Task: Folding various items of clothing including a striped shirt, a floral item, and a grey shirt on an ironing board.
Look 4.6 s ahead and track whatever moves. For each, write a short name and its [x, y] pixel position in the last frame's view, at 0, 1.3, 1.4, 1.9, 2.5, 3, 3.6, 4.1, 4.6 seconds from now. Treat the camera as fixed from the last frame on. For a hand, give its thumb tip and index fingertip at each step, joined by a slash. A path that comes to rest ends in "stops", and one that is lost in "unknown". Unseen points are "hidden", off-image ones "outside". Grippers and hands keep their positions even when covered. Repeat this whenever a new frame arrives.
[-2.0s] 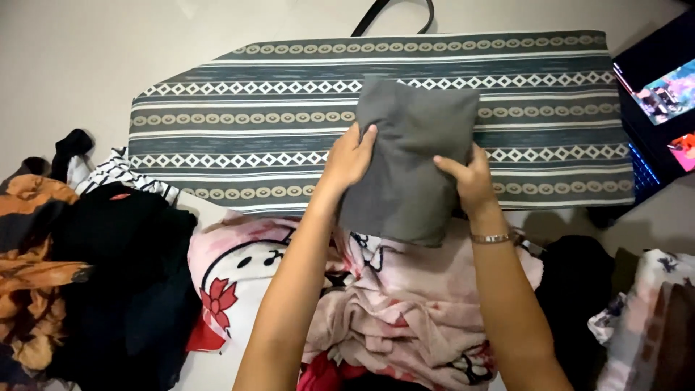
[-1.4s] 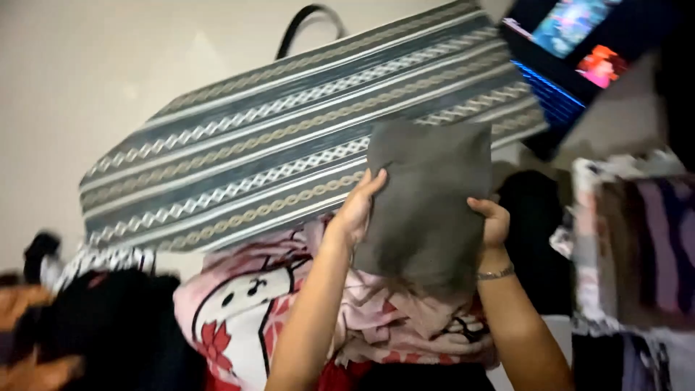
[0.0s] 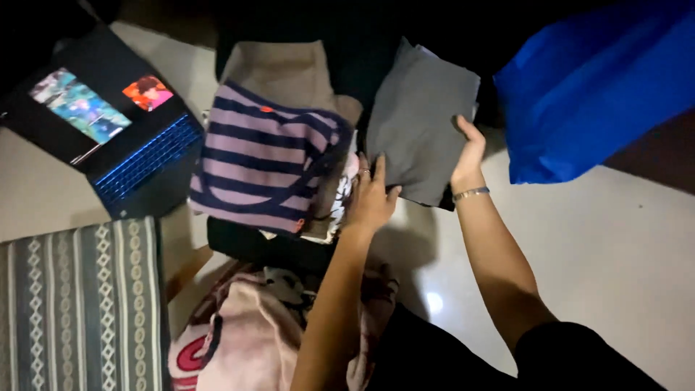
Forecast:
left hand: [398, 189]/[379, 155] [393, 216]/[380, 175] [393, 217]/[380, 175] [397, 215]/[389, 184] [406, 213]/[406, 176] [402, 218]/[401, 182] [355, 217]/[348, 197] [174, 374]/[125, 376] outside
right hand: [461, 121]/[447, 114] [369, 130]/[388, 87] [371, 130]/[391, 85] [416, 73]/[417, 62] [417, 60]/[409, 34] [408, 62]/[410, 34] [365, 151]/[372, 127] [179, 345]/[148, 317] outside

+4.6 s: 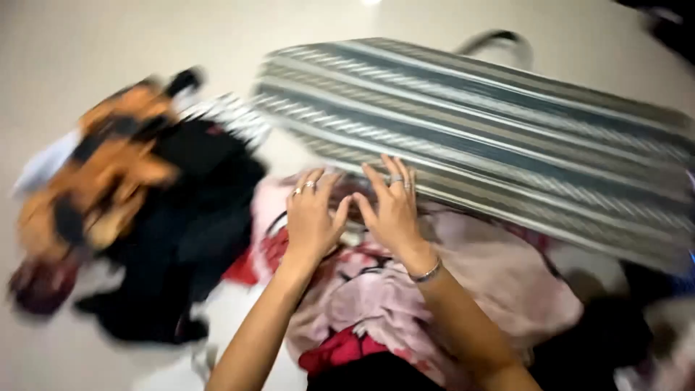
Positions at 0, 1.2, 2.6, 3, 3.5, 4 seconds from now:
black garment with red label: [206, 149] [140, 163] [401, 123] [430, 135] [429, 135] [427, 143]
left hand: [348, 201]/[336, 175] [193, 207]/[188, 196] [361, 163]/[364, 121] [347, 117]/[368, 105] [408, 133]/[398, 86] [371, 52]/[359, 59]
right hand: [357, 195]/[364, 165] [200, 223]/[194, 196] [405, 128]/[406, 124] [513, 137]/[508, 149] [505, 137]/[527, 121] [508, 146]/[530, 133]

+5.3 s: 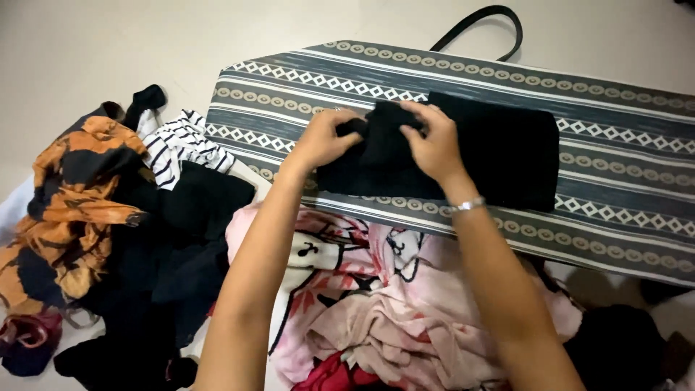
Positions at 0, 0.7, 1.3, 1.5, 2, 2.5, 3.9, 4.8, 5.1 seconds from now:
black garment with red label: [440, 155] [441, 156] [443, 151] [443, 148] [450, 153] [450, 152] [448, 149] [447, 140] [443, 143]
left hand: [357, 143]/[366, 117] [351, 86]/[346, 89] [350, 91]/[347, 88] [347, 95]/[342, 80] [359, 104]/[359, 90] [351, 102]/[353, 92] [363, 133]/[354, 128] [317, 97]/[319, 103] [359, 90]/[351, 86]
right hand: [403, 130]/[402, 104] [422, 150]/[429, 91] [424, 72]/[430, 65] [436, 47]/[441, 42] [367, 189]/[361, 178] [364, 124]/[368, 82] [398, 138]/[399, 119] [372, 84]/[373, 76] [377, 81]/[378, 79]

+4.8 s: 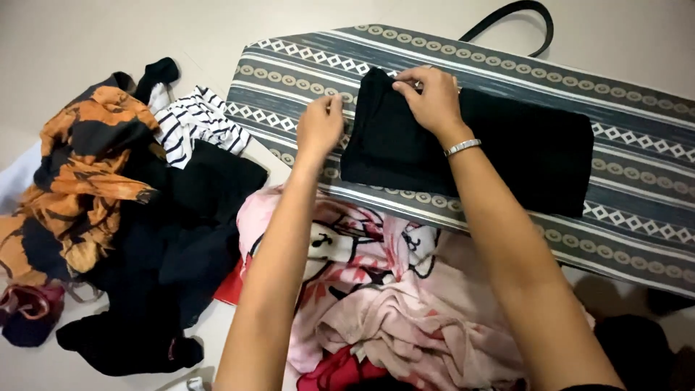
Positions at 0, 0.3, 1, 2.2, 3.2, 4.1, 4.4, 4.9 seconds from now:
black garment with red label: [467, 144] [462, 148] [460, 149] [461, 149] [446, 153] [430, 136] [412, 136] [427, 143]
left hand: [338, 94]/[339, 100] [381, 89]/[372, 84] [349, 80]/[348, 78] [369, 97]/[372, 88] [470, 153]/[467, 131] [390, 99]/[404, 115] [379, 105]/[368, 93] [397, 107]/[399, 70]
right hand: [395, 84]/[397, 76] [399, 81]/[401, 79] [415, 90]/[415, 93] [358, 157]/[375, 112] [533, 160]/[556, 166] [386, 133]/[396, 106] [405, 131]/[409, 111] [420, 151]/[437, 115]

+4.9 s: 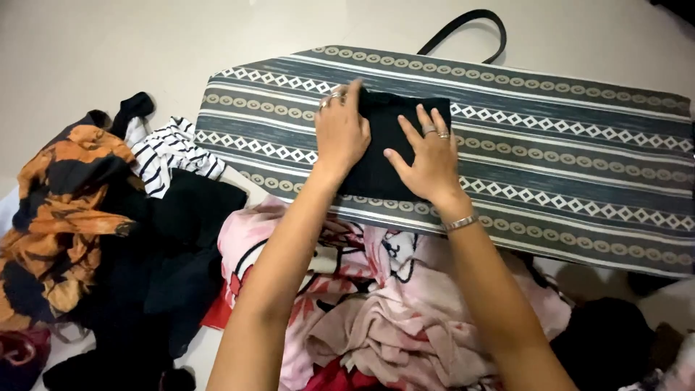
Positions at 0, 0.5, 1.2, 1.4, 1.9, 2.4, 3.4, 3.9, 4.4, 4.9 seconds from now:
black garment with red label: [393, 146] [382, 149] [382, 156] [381, 157] [383, 154] [384, 158] [385, 158] [385, 156] [386, 153] [390, 153]
left hand: [360, 114]/[358, 79] [362, 87]/[358, 98] [362, 101]/[359, 110] [350, 113]/[364, 102] [352, 118]/[341, 86] [351, 125]/[341, 95] [360, 125]/[349, 94] [363, 125]/[355, 105] [351, 161]/[331, 137] [341, 173]/[327, 156]
right hand: [387, 154]/[400, 118] [384, 155]/[397, 122] [432, 109]/[432, 114] [433, 108]/[431, 114] [368, 102]/[368, 93] [371, 103]/[373, 96] [383, 100]/[386, 97] [375, 102]/[381, 99] [383, 87]/[389, 86] [356, 82]/[361, 78]

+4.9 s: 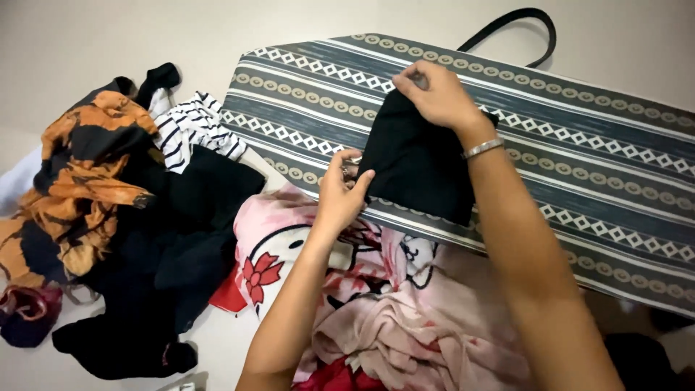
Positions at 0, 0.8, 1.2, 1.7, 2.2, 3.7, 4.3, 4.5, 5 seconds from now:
black garment with red label: [426, 157] [423, 150] [419, 152] [421, 155] [424, 159] [419, 151] [439, 138] [410, 161] [403, 152]
left hand: [373, 174]/[360, 155] [372, 180]/[371, 162] [376, 97]/[368, 84] [391, 90]/[385, 91] [392, 93]/[381, 94] [384, 114]/[378, 106] [415, 122]/[450, 131] [399, 126]/[425, 124] [370, 116]/[359, 106]
right hand: [398, 80]/[403, 77] [410, 57]/[413, 52] [407, 149]/[414, 132] [471, 121]/[479, 115] [482, 122]/[497, 116] [482, 163]/[504, 147] [457, 158]/[477, 114] [431, 164]/[435, 131] [503, 151]/[500, 140]

